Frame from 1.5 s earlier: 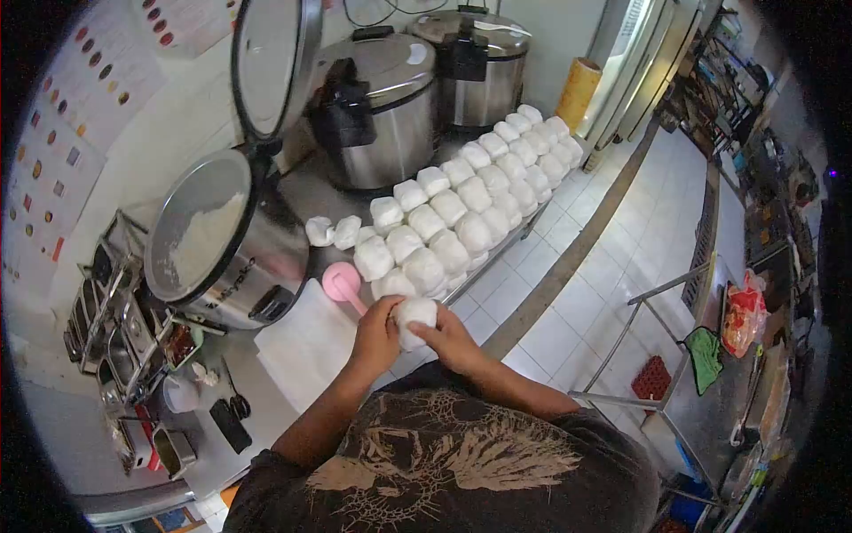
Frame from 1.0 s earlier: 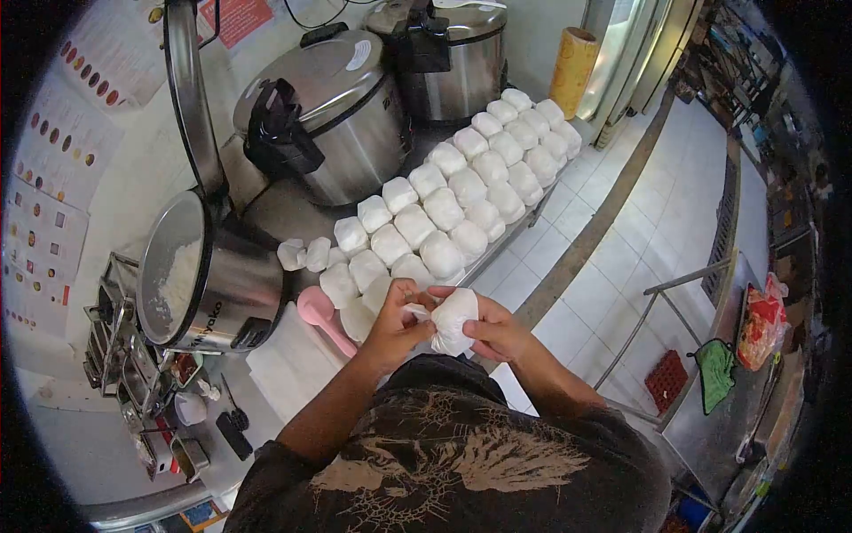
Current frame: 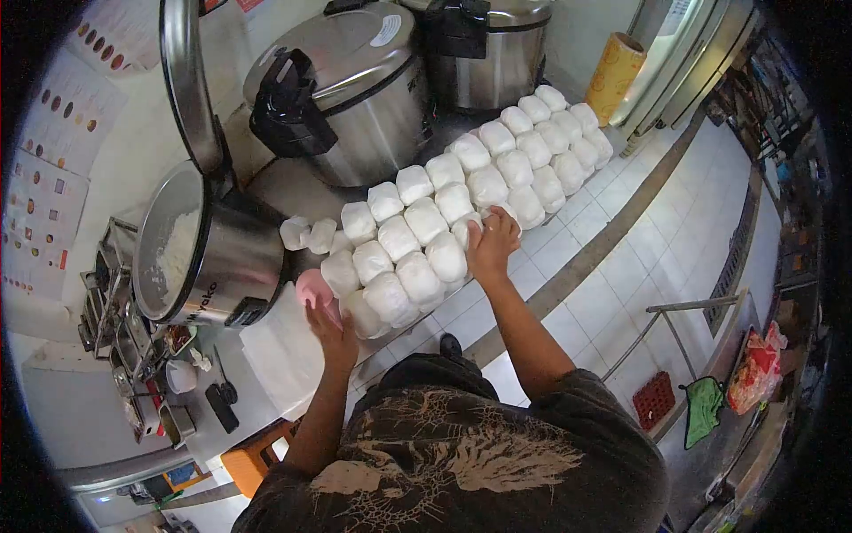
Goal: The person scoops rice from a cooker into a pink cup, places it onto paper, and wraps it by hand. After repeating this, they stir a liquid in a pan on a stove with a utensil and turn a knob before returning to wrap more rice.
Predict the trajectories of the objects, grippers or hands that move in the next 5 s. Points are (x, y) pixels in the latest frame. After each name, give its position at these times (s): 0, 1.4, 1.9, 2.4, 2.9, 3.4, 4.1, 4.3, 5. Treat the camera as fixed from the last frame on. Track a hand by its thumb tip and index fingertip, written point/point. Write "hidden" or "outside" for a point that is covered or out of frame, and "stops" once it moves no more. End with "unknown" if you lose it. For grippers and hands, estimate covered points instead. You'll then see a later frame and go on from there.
white paper-wrapped rice ball: (482, 228) (463, 238) stops
pink measuring scoop: (314, 290) (283, 291) (179, 233) (166, 235) (198, 220) (224, 230) (200, 230) (226, 224) (215, 222)
white rice paddle: hidden (216, 259) (230, 257) (112, 275) (146, 320) (158, 310) (150, 299) stops
left hand: (348, 312)/(320, 295) (206, 267)/(205, 258) (236, 229)/(239, 226) (111, 295)/(113, 295) (155, 335)/(157, 326) (165, 324)/(167, 313) (153, 318)/(156, 315) stops
right hand: (471, 227)/(486, 218) (291, 336)/(277, 314) (181, 271)/(157, 244) (146, 236)/(148, 234) (184, 222)/(179, 224) (197, 228)/(202, 218) (189, 237)/(188, 231) (211, 223)/(207, 225) (203, 216)/(210, 211)

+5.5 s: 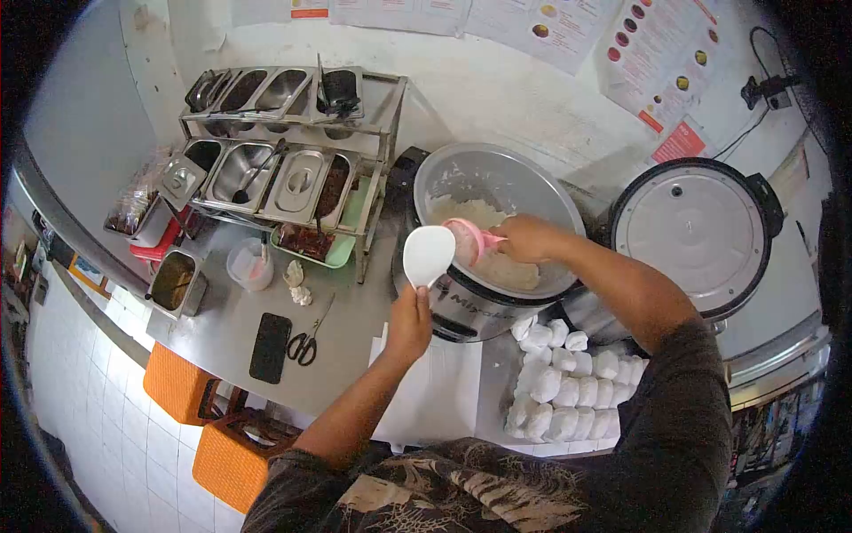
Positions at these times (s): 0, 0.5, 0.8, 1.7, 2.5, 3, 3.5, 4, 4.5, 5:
pink measuring scoop: (465, 241) (558, 249) (554, 255) (573, 283) (440, 395) (474, 382) (428, 399) (497, 379) stops
white rice paddle: (427, 257) (544, 262) (556, 258) (525, 260) (343, 356) (336, 381) stops
molded portion of rice: (462, 243) (583, 253) (591, 262) (617, 314) (454, 403) (482, 398) (459, 411) (434, 424) stops
left hand: (425, 287)/(424, 276) (496, 296)/(513, 267) (515, 280)/(535, 262) (481, 282)/(488, 261) (346, 383)/(336, 364) (399, 418)/(402, 397) (397, 418)/(398, 395) (390, 419)/(392, 412) (388, 405)/(385, 403) (386, 409)/(380, 405)
right hand: (495, 250)/(499, 246) (566, 289)/(555, 294) (567, 298)/(552, 289) (595, 321)/(578, 311) (467, 416)/(462, 396) (492, 412)/(491, 392) (457, 424)/(443, 405) (489, 410)/(507, 387) (440, 432)/(443, 419) (423, 434)/(427, 424)

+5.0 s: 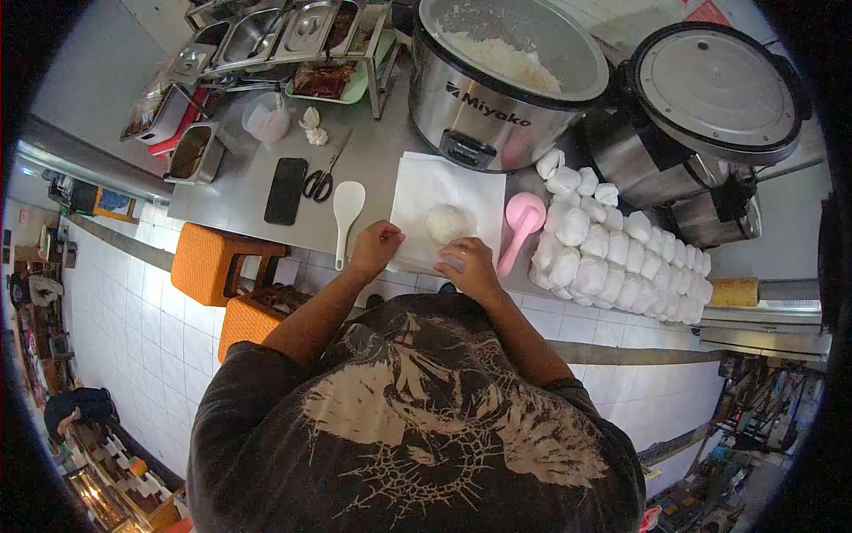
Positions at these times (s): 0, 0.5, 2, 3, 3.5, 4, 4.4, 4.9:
white wrapping paper sheet: (447, 219) (446, 216) (444, 223) (446, 228) (443, 239) (446, 237) (446, 237) (443, 245)
molded portion of rice: (446, 223) (446, 223) (446, 223) hidden hidden (448, 242) stops
left hand: (401, 238)/(396, 236) (416, 247)/(414, 238) (417, 191)/(418, 176) (414, 216)/(418, 209) (433, 277)/(446, 245) (418, 261)/(425, 232) (427, 238)/(429, 227) (411, 264)/(419, 252)
right hand: (440, 266)/(444, 255) (445, 253)/(447, 244) (498, 241)/(511, 224) (476, 211)/(472, 206) (456, 271)/(456, 247) (456, 281)/(465, 254) (465, 248)/(465, 241) (464, 272)/(461, 256)

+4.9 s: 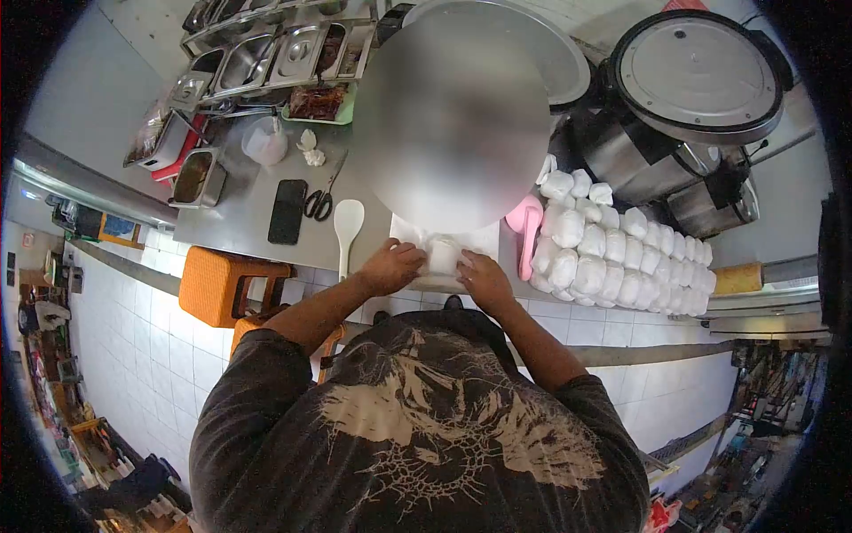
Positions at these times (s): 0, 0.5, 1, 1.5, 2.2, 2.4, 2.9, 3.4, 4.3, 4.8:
white wrapping paper sheet: (442, 256) (443, 248) (452, 273) (610, 321) (660, 298) (655, 292) (663, 290) hidden hidden hidden
molded portion of rice: (442, 256) (443, 247) (450, 272) (601, 317) (655, 295) (649, 290) (658, 288) hidden hidden hidden
left hand: (412, 276)/(419, 264) (421, 252)/(425, 238) (434, 262)/(443, 253) (590, 318)/(598, 309) (608, 334)/(597, 334) (525, 354)/(514, 356) (432, 434)/(424, 436) (427, 471)/(430, 471) outside outside
right hand: (464, 280)/(460, 265) (457, 258)/(462, 257) (474, 282)/(485, 268) (606, 333)/(615, 312) (663, 294)/(667, 293) (659, 275)/(666, 279) (660, 287)/(675, 276) (669, 334)/(659, 308) (358, 519)/(358, 510) outside

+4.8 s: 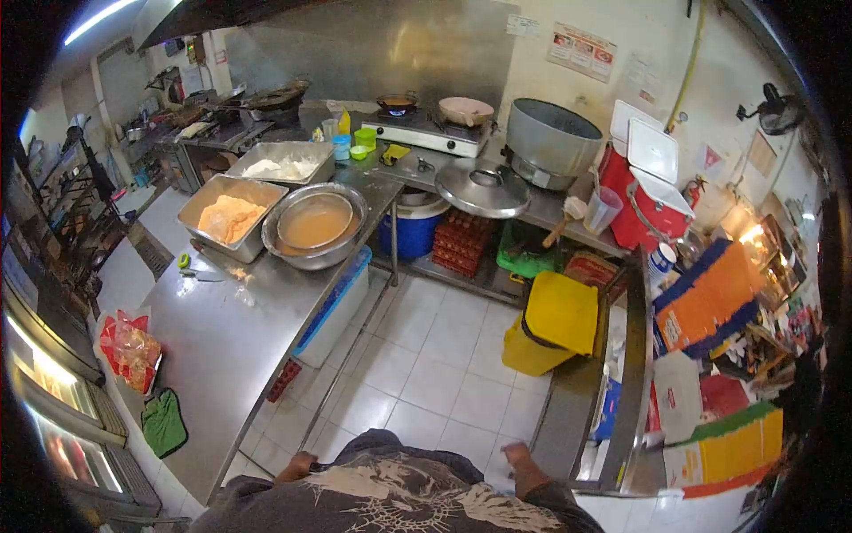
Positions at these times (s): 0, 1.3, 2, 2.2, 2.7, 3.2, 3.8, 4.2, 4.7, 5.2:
metal tongs with black grips: hidden (438, 106) (421, 93) (409, 88) (405, 88) (401, 89) (401, 87) (401, 90) (405, 90) (409, 88)
left hand: (323, 467)/(315, 461) (410, 169)/(409, 175) (379, 128)/(380, 133) (377, 136)/(377, 140) (379, 134)/(377, 138) (379, 143)/(376, 141) (379, 132)/(377, 134) (379, 132)/(378, 136) (378, 133)/(379, 137) (378, 128)/(377, 130)
right hand: (498, 451)/(499, 449) (436, 136)/(438, 129) (431, 107)/(434, 104) (419, 100)/(422, 99) (416, 93)/(418, 95) (413, 94)/(414, 95) (415, 90)/(416, 91) (411, 97)/(414, 98) (417, 91)/(418, 92) (421, 86)/(424, 85)

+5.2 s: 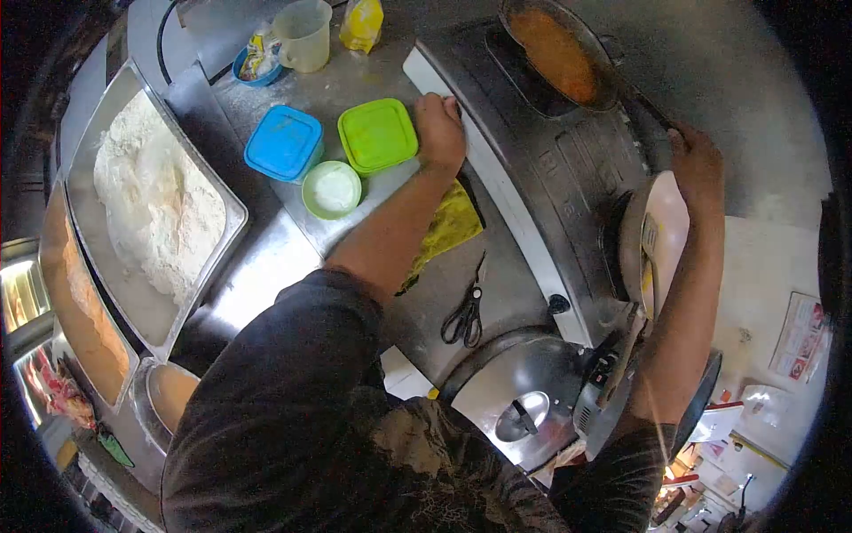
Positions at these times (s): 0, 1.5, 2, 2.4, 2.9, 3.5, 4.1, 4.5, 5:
metal tongs with black grips: (644, 101) (640, 104) (651, 105) (645, 105) (649, 110) (605, 93) (627, 111) (623, 97) (639, 107)
left hand: (450, 100)/(444, 104) (441, 97)/(437, 108) (448, 113)/(446, 112) (445, 97)/(442, 104) (446, 99)/(442, 104) (445, 300)/(444, 284) (459, 304)/(456, 281) stops
right hand: (672, 130)/(675, 125) (667, 132)/(669, 124) (685, 138)/(694, 126) (678, 135)/(692, 123) (681, 138)/(690, 126) (633, 103)/(634, 101) (644, 123)/(643, 120) (630, 106)/(628, 98) (645, 121)/(643, 114)

